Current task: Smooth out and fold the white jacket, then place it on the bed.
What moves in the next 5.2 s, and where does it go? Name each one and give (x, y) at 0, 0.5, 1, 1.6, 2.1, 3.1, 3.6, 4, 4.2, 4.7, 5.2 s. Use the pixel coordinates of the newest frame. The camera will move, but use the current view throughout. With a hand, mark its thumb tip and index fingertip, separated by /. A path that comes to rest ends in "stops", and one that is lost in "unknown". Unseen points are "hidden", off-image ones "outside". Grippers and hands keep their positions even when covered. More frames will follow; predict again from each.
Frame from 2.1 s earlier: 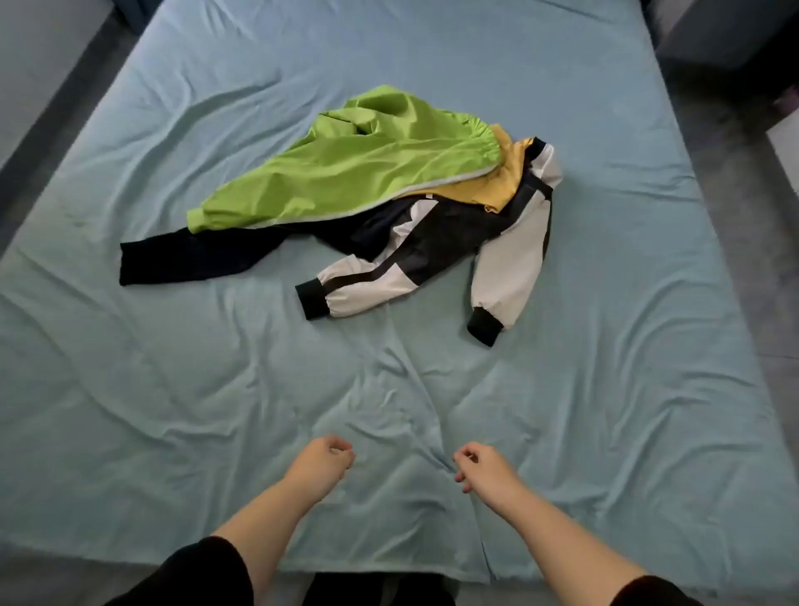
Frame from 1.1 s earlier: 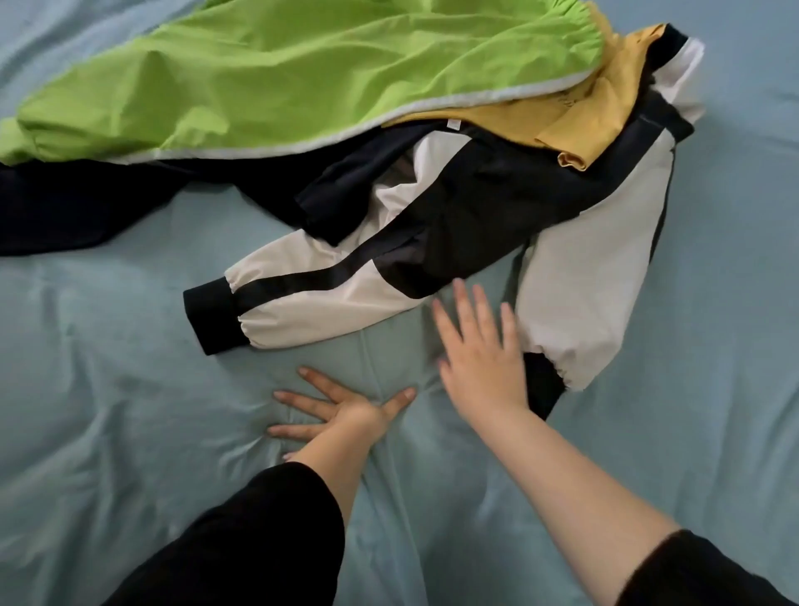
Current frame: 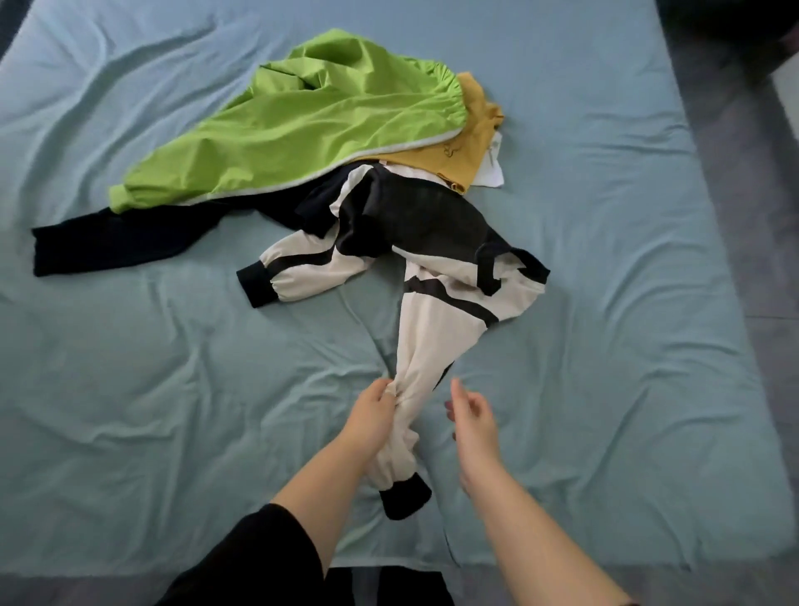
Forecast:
white and black jacket: (424, 269) (408, 377) (441, 460) (356, 502) (345, 540) (384, 534) (404, 526) (402, 420) (397, 393) (390, 343) (374, 344)
left hand: (389, 391)/(406, 393) (400, 423)/(383, 416) (390, 497)/(418, 498) (304, 489)/(231, 411) (331, 423)/(358, 437) (216, 465)/(249, 459) (273, 424)/(268, 428) (285, 317)/(296, 319) (296, 284)/(302, 286) (362, 391)/(344, 330) (301, 369)/(278, 333)
right hand: (453, 381)/(444, 400) (429, 461)/(419, 421) (497, 481)/(541, 449) (426, 443)/(410, 446) (455, 542)/(442, 430) (547, 491)/(524, 475) (558, 396)/(571, 409) (496, 327)/(494, 339) (480, 299)/(479, 306) (382, 380)/(396, 330) (365, 372)/(367, 325)

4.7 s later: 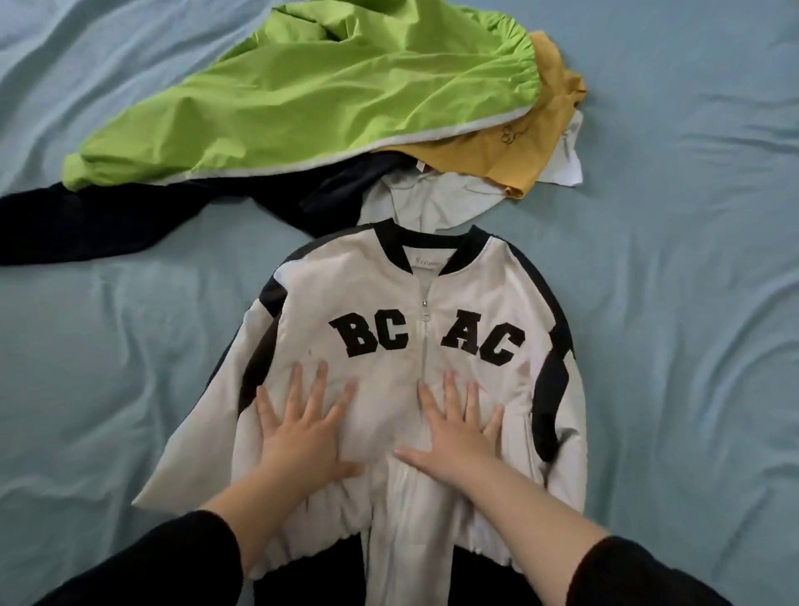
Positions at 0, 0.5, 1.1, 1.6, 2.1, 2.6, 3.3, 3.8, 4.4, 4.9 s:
white and black jacket: (412, 406) (393, 407) (344, 440) (279, 458) (286, 433) (280, 413) (322, 427) (389, 423) (397, 417) (397, 422)
left hand: (368, 463)/(349, 374) (283, 434)/(254, 379) (101, 478)/(88, 489) outside/(46, 509) outside outside (160, 450)/(161, 420) (308, 388)/(299, 347) (343, 391)/(321, 333) (360, 504)/(346, 433)
right hand: (396, 449)/(421, 377) (374, 437)/(381, 371) (174, 505)/(193, 526) (42, 515)/(37, 483) (119, 485)/(136, 462) (120, 502)/(116, 438) (204, 402)/(204, 395) (468, 343)/(470, 346) (393, 375)/(415, 331) (435, 497)/(434, 448)

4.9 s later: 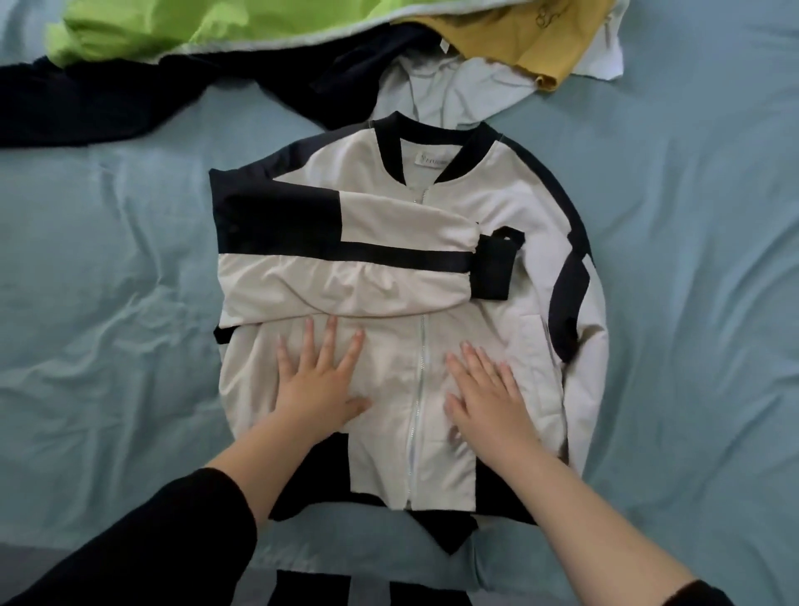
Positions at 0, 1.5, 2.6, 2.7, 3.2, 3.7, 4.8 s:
white and black jacket: (412, 319) (491, 328) (509, 314) (516, 311) (433, 326) (400, 324) (405, 320)
left hand: (374, 395)/(361, 327) (640, 407)/(610, 384) (688, 378)/(636, 327) (691, 300)/(636, 297) (524, 294)/(518, 288) (261, 244)/(255, 244) (262, 254)/(221, 219)
right hand: (449, 389)/(448, 344) outside (773, 384)/(757, 373) (711, 370)/(713, 336) (551, 369)/(536, 374) (511, 302)/(505, 303) (494, 326)/(468, 356)

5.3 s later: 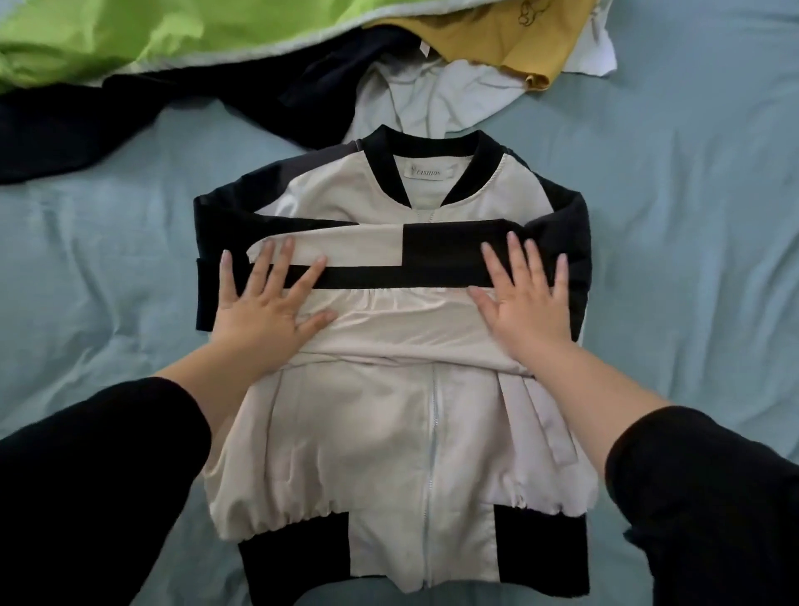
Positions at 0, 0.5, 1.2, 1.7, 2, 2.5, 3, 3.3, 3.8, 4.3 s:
white and black jacket: (399, 350) (403, 345) (414, 364) (431, 405) (444, 374) (422, 320) (448, 273) (421, 277) (421, 267) (411, 268)
left hand: (327, 305)/(312, 252) (345, 383)/(331, 319) (283, 559)/(279, 539) outside/(242, 599) (233, 519)/(249, 467) (298, 335)/(234, 301) (221, 236)/(217, 221) (273, 254)/(253, 192) (288, 247)/(259, 208) (362, 298)/(348, 249)
right hand: (476, 288)/(492, 245) (474, 374)/(489, 324) (593, 523)/(591, 517) (636, 597)/outside (664, 468)/(680, 455) (593, 333)/(613, 302) (669, 251)/(664, 226) (596, 233)/(620, 197) (509, 244)/(518, 208) (530, 277)/(532, 234)

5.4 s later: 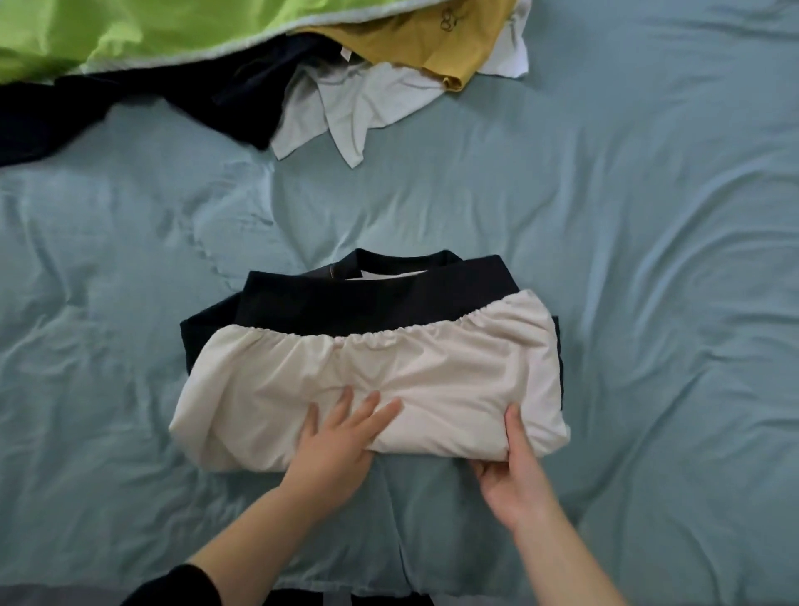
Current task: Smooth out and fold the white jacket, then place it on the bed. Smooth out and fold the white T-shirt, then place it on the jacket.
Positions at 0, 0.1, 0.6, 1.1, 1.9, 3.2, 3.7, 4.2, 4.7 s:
white and black jacket: (381, 365) (383, 367) (389, 377) (324, 375) (279, 364) (287, 368) (402, 321) (546, 225) (543, 228)
left hand: (357, 441)/(398, 394) (373, 451)/(401, 396) (394, 302)/(386, 296) (317, 373)/(305, 346) (273, 347)/(283, 302) (250, 382)/(182, 386) (375, 319)/(348, 324) (509, 229)/(439, 201) (371, 245)/(346, 203)
right hand: (505, 401)/(487, 398) (511, 414)/(495, 407) (451, 423)/(469, 419) (365, 472)/(357, 403) (296, 342)/(293, 299) (322, 403)/(367, 369) (456, 346)/(483, 311) (571, 262)/(601, 222) (464, 229)/(455, 225)

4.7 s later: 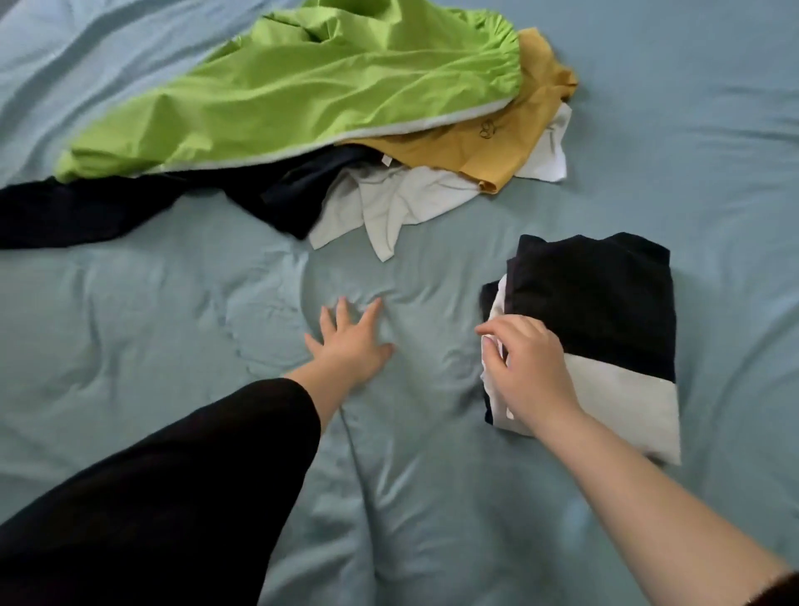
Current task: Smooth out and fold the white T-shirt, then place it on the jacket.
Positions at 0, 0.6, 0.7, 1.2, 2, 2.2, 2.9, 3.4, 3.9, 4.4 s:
white T-shirt with red print: (399, 197) (394, 191) (396, 193) (407, 240) (354, 452) (360, 469) (336, 553) (241, 583) (260, 583) (263, 494)
left hand: (394, 341)/(373, 296) (405, 313)/(331, 263) (405, 313)/(331, 263) (362, 324)/(329, 268) (362, 562)/(373, 451) (354, 471)/(370, 384) (330, 502)/(305, 469) (176, 540)/(177, 545) (250, 470)/(268, 447) (156, 348)/(164, 353)
right hand: (489, 343)/(480, 336) (385, 222)/(388, 216) (402, 220)/(407, 227) (384, 322)/(394, 335) (399, 513)/(397, 498) (419, 522)/(412, 506) (373, 527)/(378, 566) (300, 521)/(305, 508) (356, 535)/(373, 547) (428, 383)/(420, 388)

